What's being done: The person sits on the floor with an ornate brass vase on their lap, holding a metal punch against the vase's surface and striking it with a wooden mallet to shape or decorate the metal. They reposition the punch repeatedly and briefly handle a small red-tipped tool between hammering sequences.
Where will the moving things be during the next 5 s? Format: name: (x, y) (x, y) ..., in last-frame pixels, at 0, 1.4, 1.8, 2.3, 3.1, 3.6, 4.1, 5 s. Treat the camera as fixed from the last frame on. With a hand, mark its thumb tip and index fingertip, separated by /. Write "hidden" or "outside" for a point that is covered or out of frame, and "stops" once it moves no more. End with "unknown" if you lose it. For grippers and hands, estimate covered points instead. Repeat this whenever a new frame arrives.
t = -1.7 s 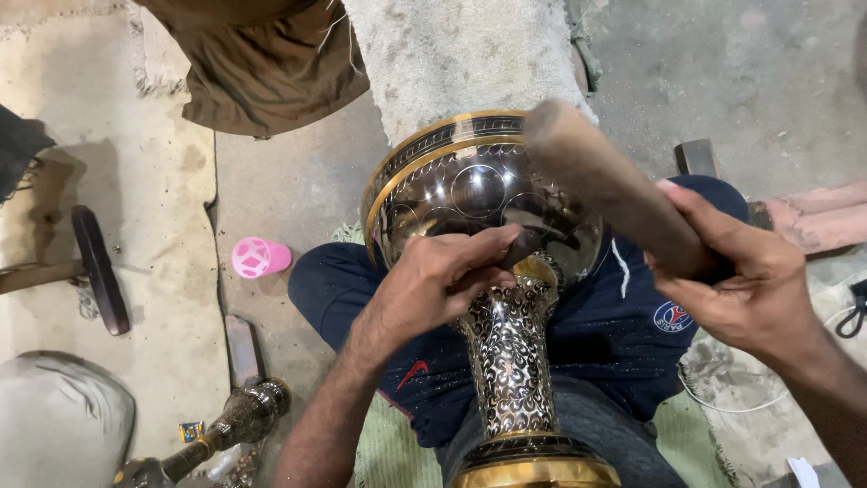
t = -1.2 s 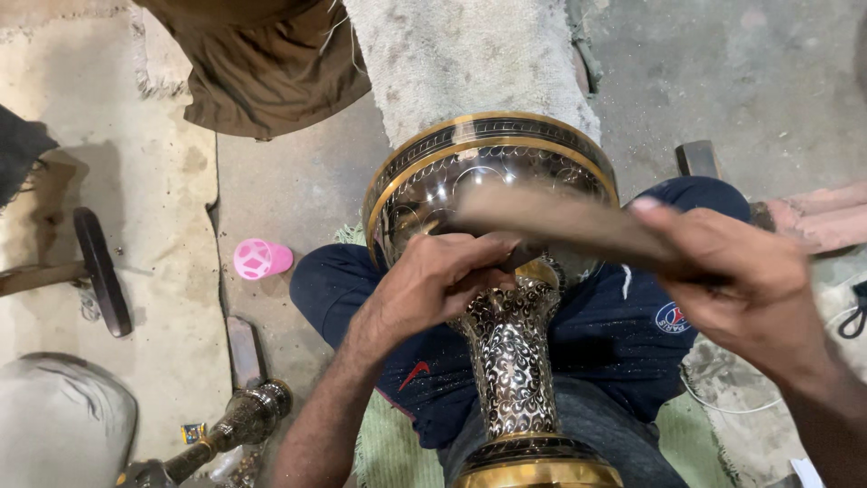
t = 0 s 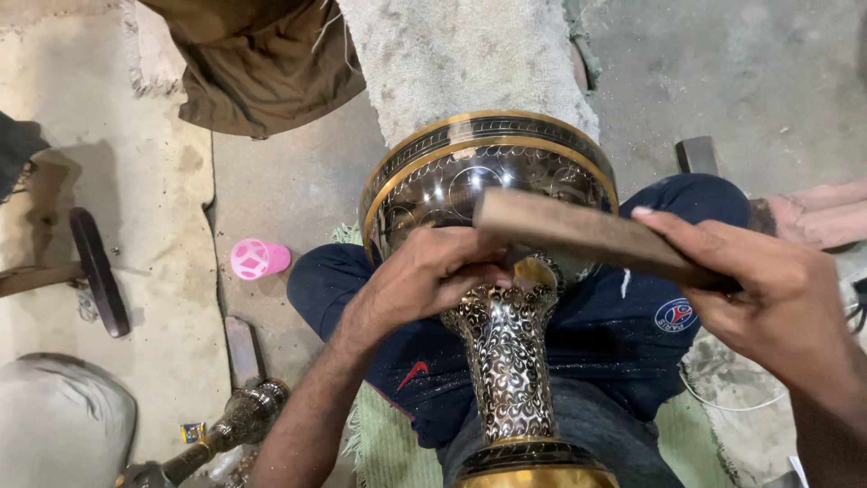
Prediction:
flat wooden mallet stick: (607, 241) (624, 235) (607, 246) (669, 210) (690, 252) (661, 248) (626, 261) (643, 222)
metal punch: hidden (541, 255) (544, 255) (549, 255) (559, 262) (557, 265) (556, 267) (573, 265)
left hand: (507, 281)/(520, 242) (511, 283)/(541, 249) (513, 287)/(541, 250) (524, 284)/(561, 234) (543, 289)/(572, 247) (535, 293)/(562, 254) (526, 288)/(560, 262) (542, 290)/(585, 250)
right hand: (677, 267)/(656, 225) (660, 268)/(662, 215) (676, 266)/(670, 215) (686, 251)/(688, 210) (650, 298)/(672, 230) (655, 296)/(668, 237) (663, 300)/(674, 260) (670, 287)/(664, 224)

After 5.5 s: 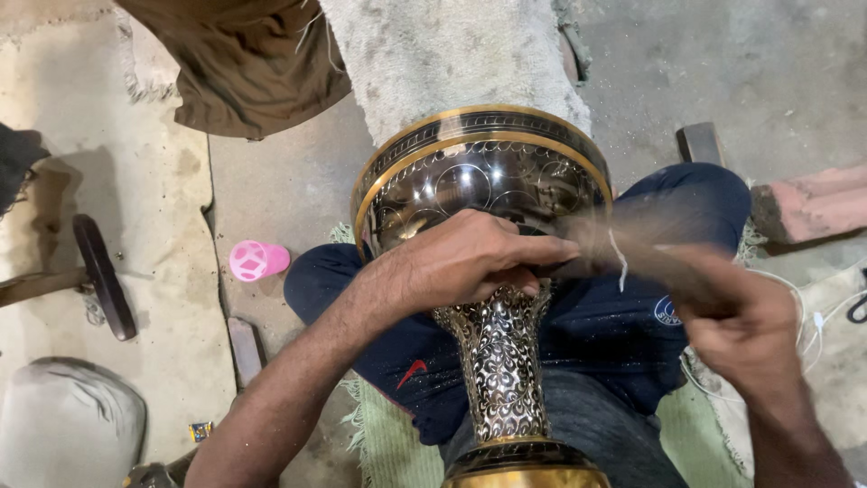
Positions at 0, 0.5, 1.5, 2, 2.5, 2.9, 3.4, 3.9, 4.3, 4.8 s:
ornate black and gold brass vase: (494, 290) (494, 290) (494, 313) (507, 344) (500, 306) stops
flat wooden mallet stick: (650, 264) (782, 279) (739, 399) (767, 414) (714, 332) (503, 140) (384, 226) (401, 211) (566, 154) (576, 184)
metal punch: (562, 266) (297, 264) (383, 410) (369, 456) (387, 437) (358, 374) (450, 446) (452, 459) (378, 253) (427, 268)
left hand: (527, 278)/(575, 256) (359, 248)/(315, 254) (417, 412)/(400, 391) (401, 436)/(381, 431) (441, 390)/(402, 407) (402, 333)/(393, 361) (493, 423)/(473, 415) (478, 408)/(465, 412) (398, 265)/(382, 232) (450, 278)/(431, 246)
right hand: (678, 287)/(694, 248) (661, 283)/(700, 259) (778, 425)/(723, 392) (785, 408)/(713, 397) (706, 322)/(662, 318) (549, 288)/(515, 270) (497, 334)/(492, 298) (531, 316)/(517, 303) (647, 236)/(626, 155) (666, 218)/(636, 156)

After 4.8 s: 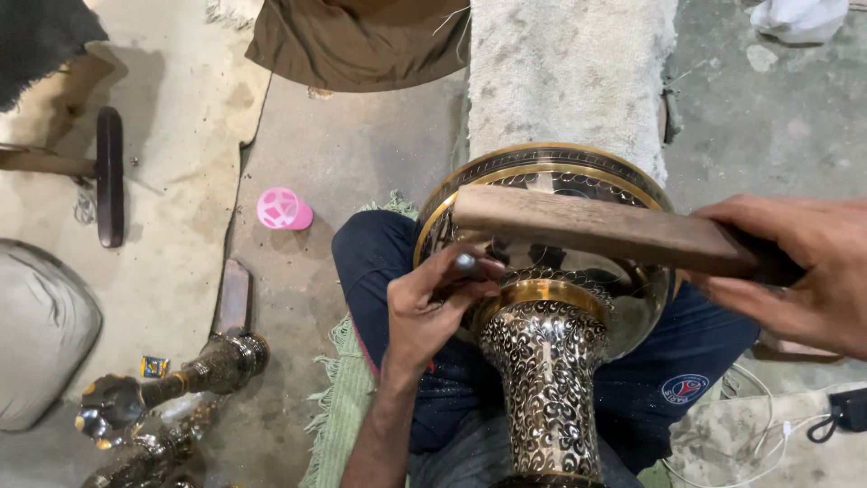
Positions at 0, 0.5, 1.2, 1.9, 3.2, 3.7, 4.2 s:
ornate black and gold brass vase: (543, 321) (543, 321) (545, 345) (517, 400) (555, 359) (557, 352) (557, 352)
flat wooden mallet stick: (623, 235) (737, 154) (743, 242) (697, 319) (695, 254) (705, 123) (681, 213)
metal punch: (467, 266) (401, 417) (286, 417) hidden hidden (438, 277) (505, 300)
left hand: (484, 282)/(481, 246) (447, 421)/(412, 392) (329, 438)/(275, 389) (354, 475)/(315, 441) (369, 479)/(358, 451) (457, 288)/(445, 250) (509, 310)/(518, 274)
right hand: (700, 288)/(687, 226) (688, 215)/(696, 194) (685, 273)/(689, 247) (658, 357)/(660, 332) (651, 265)/(656, 249) (660, 185)/(667, 173) (720, 290)/(728, 239)

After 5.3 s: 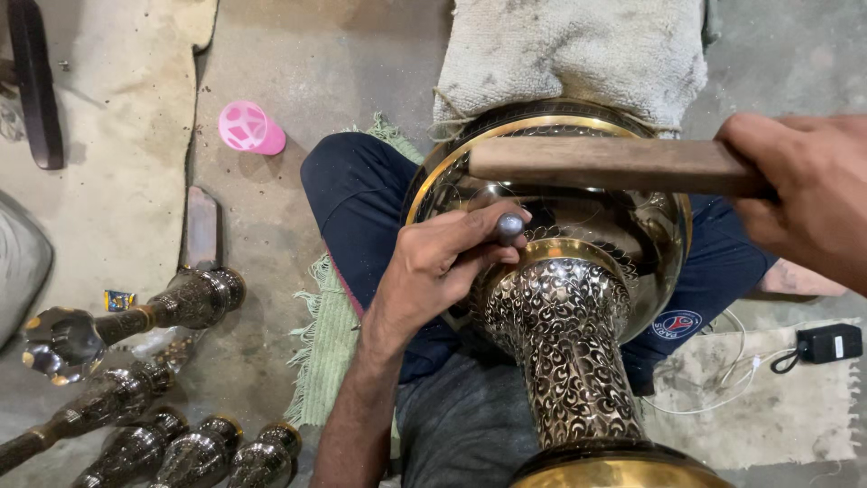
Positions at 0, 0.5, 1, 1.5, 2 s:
flat wooden mallet stick: (630, 165) (611, 193) (616, 177) (599, 80) (554, 208)
metal punch: (508, 229) (500, 230) (493, 230) (485, 226) (451, 265)
left hand: (506, 249)/(522, 208) (495, 255)/(507, 223) (508, 237)/(509, 206) (498, 244)/(500, 202) (488, 248)/(497, 239)
right hand: (750, 199)/(734, 163) (741, 208)/(719, 174) (728, 202)/(720, 173) (676, 189)/(678, 167) (678, 197)/(665, 153)

